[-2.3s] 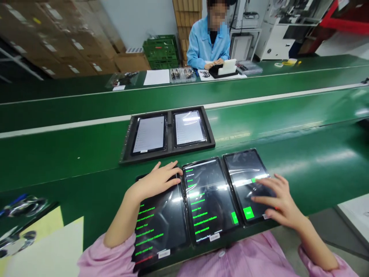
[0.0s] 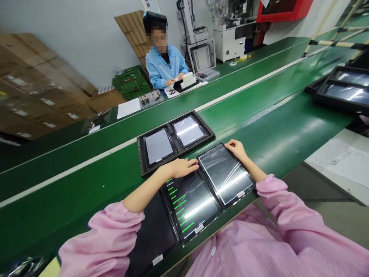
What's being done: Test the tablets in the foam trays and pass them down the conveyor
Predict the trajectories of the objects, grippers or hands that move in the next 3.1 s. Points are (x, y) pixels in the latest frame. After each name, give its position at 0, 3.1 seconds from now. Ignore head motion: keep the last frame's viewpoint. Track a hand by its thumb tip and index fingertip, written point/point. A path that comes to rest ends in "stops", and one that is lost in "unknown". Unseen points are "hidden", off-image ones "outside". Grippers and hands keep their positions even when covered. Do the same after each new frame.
black foam tray with two tablets: (175, 141) (184, 155)
right hand: (224, 144)/(227, 147) (223, 140)/(219, 140)

